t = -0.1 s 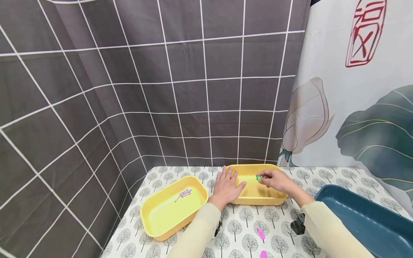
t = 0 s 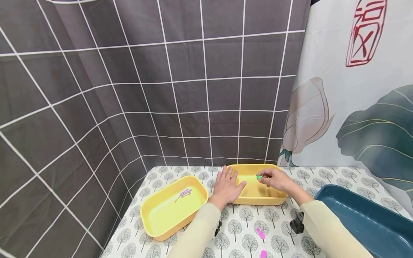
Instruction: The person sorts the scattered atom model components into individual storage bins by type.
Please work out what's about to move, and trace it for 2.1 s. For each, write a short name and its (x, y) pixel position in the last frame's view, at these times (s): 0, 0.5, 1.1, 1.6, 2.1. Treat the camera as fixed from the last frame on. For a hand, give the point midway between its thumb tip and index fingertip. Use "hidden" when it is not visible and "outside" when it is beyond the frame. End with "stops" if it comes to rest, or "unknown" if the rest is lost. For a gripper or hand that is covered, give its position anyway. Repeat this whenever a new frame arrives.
small green atom ball: (259, 177) (261, 174) (245, 180) hidden hidden
right hand: (261, 180) (264, 176) (273, 176) (295, 180) (319, 191)

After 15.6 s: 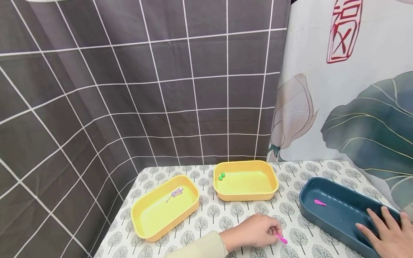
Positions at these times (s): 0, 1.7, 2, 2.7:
pink teardrop-shaped model piece: (282, 239) (335, 205) (334, 215) (334, 215)
left hand: (282, 241) (340, 205) (337, 202) (326, 204)

